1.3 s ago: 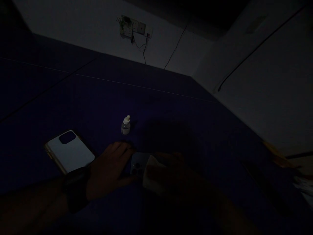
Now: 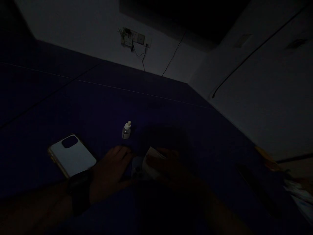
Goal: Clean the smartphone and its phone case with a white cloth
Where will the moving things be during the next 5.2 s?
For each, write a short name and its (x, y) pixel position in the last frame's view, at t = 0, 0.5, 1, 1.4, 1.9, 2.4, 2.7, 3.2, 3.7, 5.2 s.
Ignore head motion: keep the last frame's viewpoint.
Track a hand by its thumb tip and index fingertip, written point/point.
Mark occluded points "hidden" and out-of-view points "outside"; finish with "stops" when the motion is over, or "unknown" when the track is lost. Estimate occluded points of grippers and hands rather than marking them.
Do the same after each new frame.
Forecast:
blue smartphone: (151, 168) (149, 166) (150, 166) (151, 169) (150, 171) (150, 168) (153, 168) (152, 163) (151, 171) (149, 181)
white cloth: (153, 163) (140, 164) (143, 164) (161, 163) (161, 168) (163, 165) (168, 166) (168, 168) hidden hidden
left hand: (134, 178)/(137, 160) (137, 178)/(137, 160) (138, 180)/(137, 161) (136, 180)/(137, 161) (133, 182)/(137, 161) (133, 180)/(137, 155) (141, 176)/(139, 150) (152, 165)/(149, 152) (141, 150)/(155, 155) (139, 151)/(162, 164)
right hand: (157, 178)/(147, 160) (145, 180)/(134, 163) (147, 176)/(137, 162) (164, 176)/(156, 160) (161, 184)/(155, 160) (155, 189)/(152, 156) (157, 190)/(155, 155) (151, 180)/(149, 156) unknown

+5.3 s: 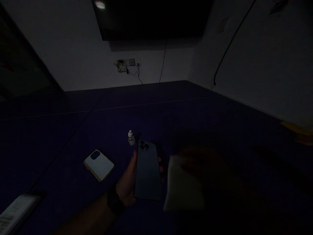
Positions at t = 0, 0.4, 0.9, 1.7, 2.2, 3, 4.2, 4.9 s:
blue smartphone: (148, 170) (144, 192) (146, 195) (144, 192) (136, 192) (121, 191) (146, 152) (149, 150)
pale phone case with gold rim: (99, 165) (99, 165) (99, 165) (99, 165) (99, 165) (147, 148) (152, 143) (152, 142)
left hand: (137, 150)/(158, 160) (134, 171)/(148, 177) (137, 175)/(149, 178) (137, 185)/(148, 177) unknown

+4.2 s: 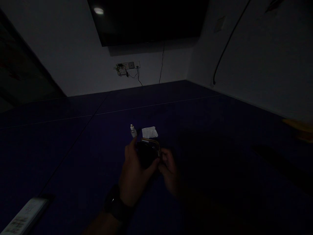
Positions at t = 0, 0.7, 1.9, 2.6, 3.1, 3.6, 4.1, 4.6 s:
blue smartphone: (147, 155) (150, 153) (151, 164) (158, 161) (147, 163) (151, 169) (149, 168) (154, 173)
pale phone case with gold rim: (152, 147) (152, 146) (151, 157) (159, 161) (147, 163) (151, 170) (148, 168) (153, 173)
left hand: (155, 158)/(141, 139) (155, 157)/(144, 134) (144, 155)/(147, 152) (157, 183)/(158, 169) (135, 166)/(141, 161) (146, 166)/(146, 150) (146, 173)/(154, 166) (150, 172)/(151, 162)
right hand: (156, 160)/(156, 153) (154, 162)/(151, 147) (158, 156)/(153, 152) (169, 145)/(162, 148) (165, 147)/(157, 151) (159, 161)/(153, 165) (154, 164)/(148, 158) (164, 150)/(159, 154)

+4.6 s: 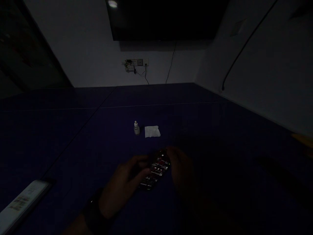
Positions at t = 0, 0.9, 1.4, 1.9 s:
blue smartphone: (155, 170) (145, 166) stops
pale phone case with gold rim: (155, 170) (145, 166) stops
left hand: (151, 169)/(153, 160) (125, 144)/(135, 140) (136, 140)/(144, 142) (139, 153)/(140, 147)
right hand: (167, 149)/(161, 153) (156, 157)/(152, 154) (152, 159)/(153, 156) (150, 163)/(153, 159)

